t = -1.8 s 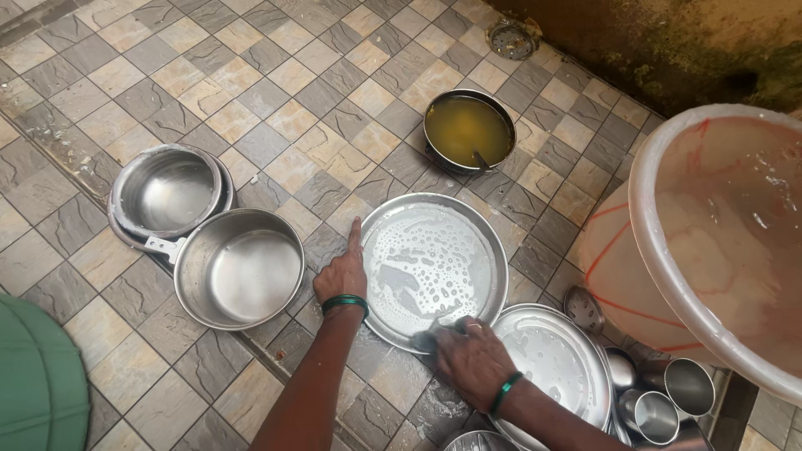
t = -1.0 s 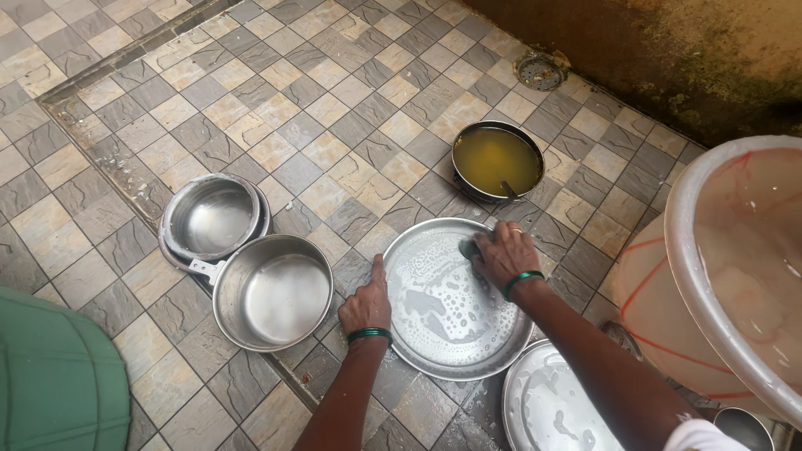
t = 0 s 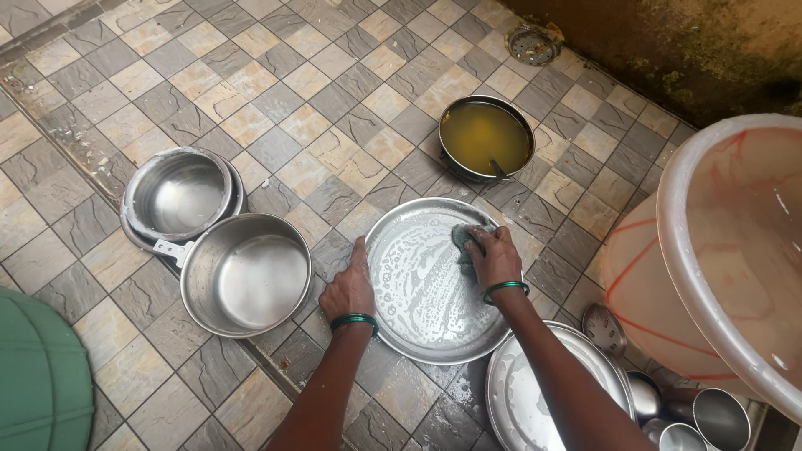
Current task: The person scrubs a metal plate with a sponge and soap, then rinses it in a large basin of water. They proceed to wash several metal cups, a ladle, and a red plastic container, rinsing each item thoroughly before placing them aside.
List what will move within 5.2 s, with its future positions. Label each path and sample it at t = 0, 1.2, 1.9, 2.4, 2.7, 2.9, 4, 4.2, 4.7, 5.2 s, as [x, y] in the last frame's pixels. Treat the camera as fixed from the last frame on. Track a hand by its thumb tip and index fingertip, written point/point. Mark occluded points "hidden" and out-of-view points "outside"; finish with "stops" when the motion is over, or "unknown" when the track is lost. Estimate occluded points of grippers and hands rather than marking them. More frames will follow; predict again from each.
large round steel plate: [440, 281] [445, 267] [443, 281] [432, 288] [428, 305] [429, 323] [425, 335] [420, 302] [434, 295] [436, 297]
green scrub pad: [464, 243] [383, 263] [461, 225] [480, 288] [462, 312] [518, 315] [450, 268] [431, 263] [387, 251] hidden
left hand: [364, 262]/[359, 235] [366, 260]/[355, 233] [370, 266]/[359, 249] [388, 358]/[397, 338] [391, 368]/[388, 369] [378, 363]/[368, 366] [362, 273]/[367, 283] [352, 255]/[369, 260] [362, 259]/[369, 294] [388, 254]/[401, 290]
right hand: [458, 252]/[459, 237] [388, 285]/[381, 274] [471, 244]/[455, 220] [549, 292]/[545, 274] [450, 333]/[450, 295] [503, 323]/[519, 297] [446, 270]/[454, 242] [411, 340]/[426, 296] [410, 262]/[417, 228] [478, 268]/[489, 246]

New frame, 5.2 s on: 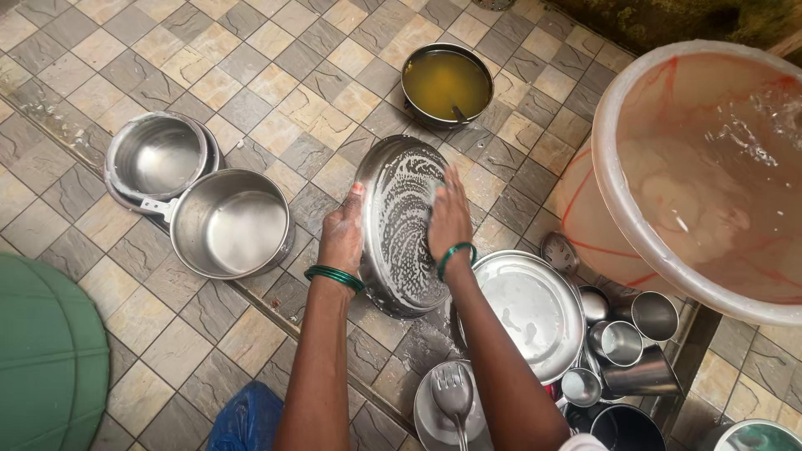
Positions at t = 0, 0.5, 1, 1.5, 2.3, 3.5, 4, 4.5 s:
large round steel plate: [403, 225] [431, 247] [431, 240] [434, 240] [411, 220] [397, 217] [415, 226] [437, 236]
left hand: [354, 187]/[371, 223] [412, 174]/[395, 227] [386, 159]/[393, 213] [372, 159]/[380, 211] [377, 162]/[376, 214] [412, 149]/[387, 205] [396, 181]/[374, 236] [470, 275]/[455, 272]
right hand: [441, 195]/[452, 176] [456, 182]/[454, 183] [470, 191]/[479, 205] [504, 183]/[491, 190] [468, 172]/[466, 182] [460, 170]/[456, 190] [486, 161]/[457, 159] [484, 214]/[472, 214]

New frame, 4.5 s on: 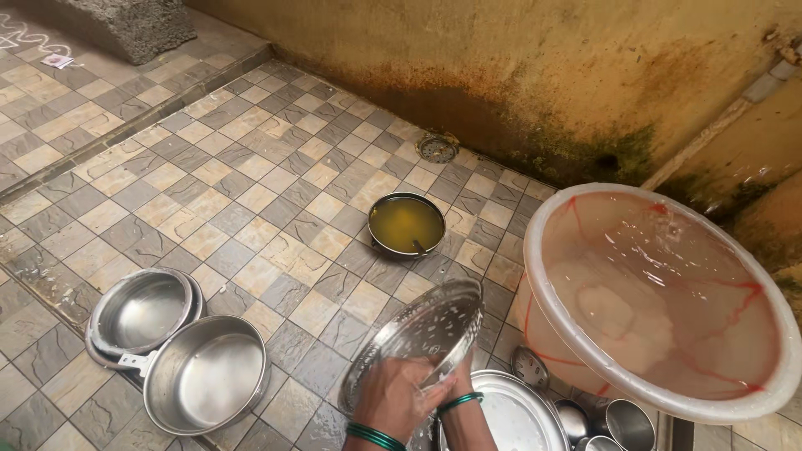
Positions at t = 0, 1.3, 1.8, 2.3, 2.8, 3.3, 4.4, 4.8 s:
large round steel plate: [414, 345] [382, 345] stops
green scrub pad: hidden [411, 370] [438, 351] [439, 348] [506, 335] hidden outside outside
black mug: outside outside outside outside outside outside outside [575, 385]
left hand: [441, 378]/[428, 378] [431, 257]/[422, 228] [411, 284]/[406, 288] [445, 329]/[432, 325] [502, 353]/[495, 333] [532, 342]/[528, 332] outside [572, 412]/[561, 392]
right hand: [454, 319]/[443, 319] [389, 392]/[394, 362] [450, 345]/[457, 339] [670, 278]/[672, 268] [620, 290]/[608, 278] [542, 370]/[540, 313] [801, 328]/[774, 306] [615, 322]/[594, 323]

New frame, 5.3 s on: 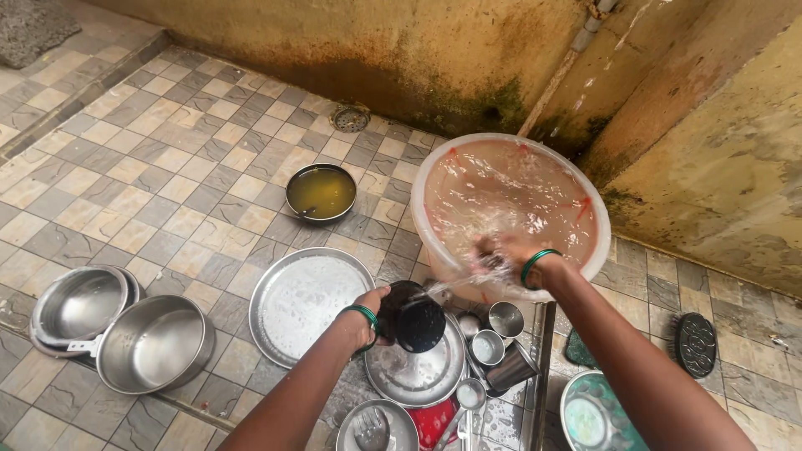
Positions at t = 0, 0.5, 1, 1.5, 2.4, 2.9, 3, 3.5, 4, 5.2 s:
black mug: [411, 317] [409, 302] [396, 348] [498, 239] [458, 220] stops
steel saucepan with handle: [153, 343] [153, 343] [153, 343] [153, 343] [190, 337] [197, 284] stops
stack of nested steel pots: [83, 306] [83, 306] [83, 306] [83, 306] [121, 292] [257, 226] stops
slotted steel spatula: [371, 430] [371, 430] [371, 430] [371, 430] [371, 430] [371, 430] [371, 430] outside [424, 312] [471, 225]
small steel cup: [487, 347] [487, 347] [487, 347] [487, 347] [487, 347] [487, 347] [487, 347] [487, 347] [487, 347] [467, 348]
left hand: [390, 290]/[402, 303] [412, 330]/[393, 315] [370, 306]/[366, 293] outside/[366, 428] [171, 303]/[159, 291] [253, 259]/[262, 251] [265, 248]/[275, 234] outside [416, 318]/[416, 312] [459, 367]/[455, 354]
right hand: [483, 246]/[474, 258] [511, 242]/[501, 245] [415, 329]/[418, 330] [529, 247]/[519, 242] [516, 237]/[527, 231] [509, 249]/[513, 243] [509, 249]/[511, 245] [516, 247]/[514, 249] [483, 258]/[476, 256] [523, 249]/[518, 252]

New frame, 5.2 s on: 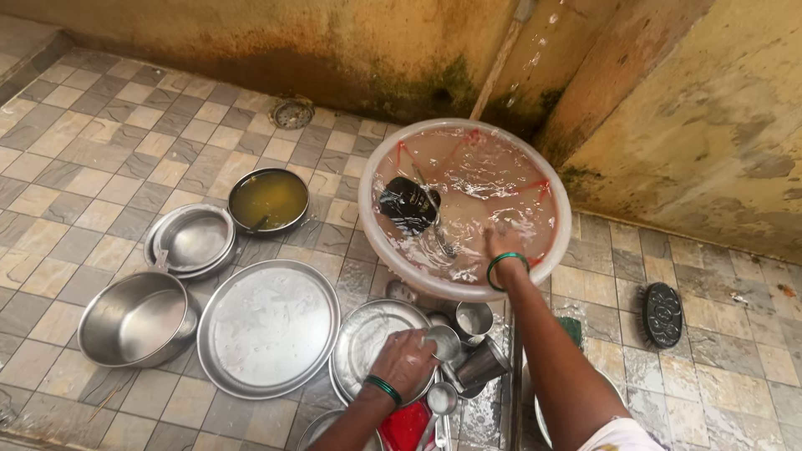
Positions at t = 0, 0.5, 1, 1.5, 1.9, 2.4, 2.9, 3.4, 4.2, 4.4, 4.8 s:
small steel cup: [441, 342] [424, 372] [460, 333] [490, 244] hidden hidden hidden hidden hidden hidden hidden
tall steel tumbler: [480, 365] [480, 365] [480, 365] [479, 376] [427, 355] [426, 355] [430, 358] [470, 344] [426, 227] hidden hidden
small steel cup: [472, 318] [472, 318] [472, 318] [472, 318] [472, 318] [472, 318] [472, 318] [479, 318] [491, 318] [474, 323] [435, 343]
left hand: [434, 363]/[429, 350] [427, 352]/[416, 368] [458, 297]/[462, 330] [497, 347]/[486, 303] [450, 382]/[421, 327] [413, 344]/[432, 357] [450, 389]/[432, 328] [479, 314]/[499, 348] [490, 340]/[483, 334] [476, 351]/[463, 335] [455, 333]/[428, 335]
right hand: [487, 232]/[482, 234] [482, 228]/[483, 228] [503, 310]/[502, 327] [500, 367]/[501, 352] [456, 251]/[455, 252] [462, 260]/[453, 267] [465, 360]/[449, 359] [466, 276]/[475, 268] [473, 246]/[479, 244] [491, 227]/[488, 242] [486, 236]/[483, 230]

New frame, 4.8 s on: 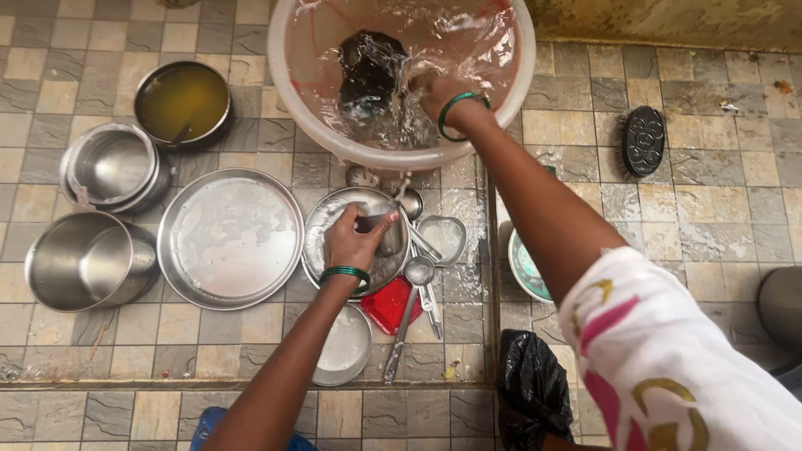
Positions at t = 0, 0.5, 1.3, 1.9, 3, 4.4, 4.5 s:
small steel cup: [380, 229] [372, 224] [392, 72] hidden hidden hidden hidden
steel ladle: [414, 291] [414, 291] [383, 245] [360, 138] hidden hidden hidden
red plastic container lid: [390, 304] [390, 304] [390, 304] [390, 304] [366, 218] [365, 115] [365, 115]
shallow round steel dish: [338, 343] [338, 343] [338, 343] [338, 343] [338, 343] [315, 296] [316, 267]
left hand: [395, 216]/[370, 223] [354, 201]/[390, 211] [380, 214]/[380, 210] [331, 189]/[325, 180] [344, 201]/[351, 204] [284, 282]/[292, 264] [288, 259]/[290, 229]
right hand: [419, 98]/[416, 91] [377, 259]/[344, 211] [400, 90]/[393, 116] [355, 92]/[340, 81] [362, 172]/[357, 181] [404, 102]/[390, 123] [348, 188]/[350, 205]

